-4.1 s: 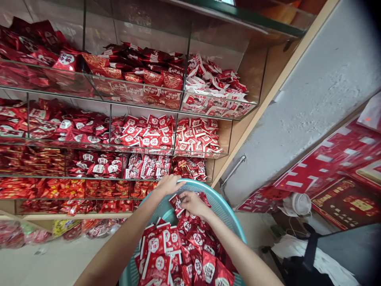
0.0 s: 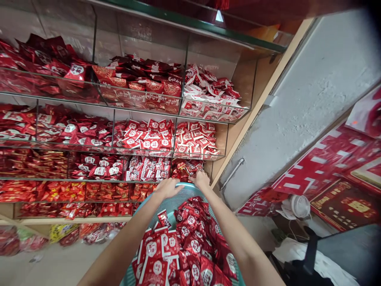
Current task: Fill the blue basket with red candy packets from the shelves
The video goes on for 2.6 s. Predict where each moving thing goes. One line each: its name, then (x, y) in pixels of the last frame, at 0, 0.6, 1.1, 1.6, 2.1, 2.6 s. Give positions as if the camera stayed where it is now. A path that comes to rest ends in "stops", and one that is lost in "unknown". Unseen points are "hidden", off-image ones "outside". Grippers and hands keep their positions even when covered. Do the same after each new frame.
small red and white candy packet: (163, 218) (163, 218) (163, 218) (159, 219) (191, 177) hidden

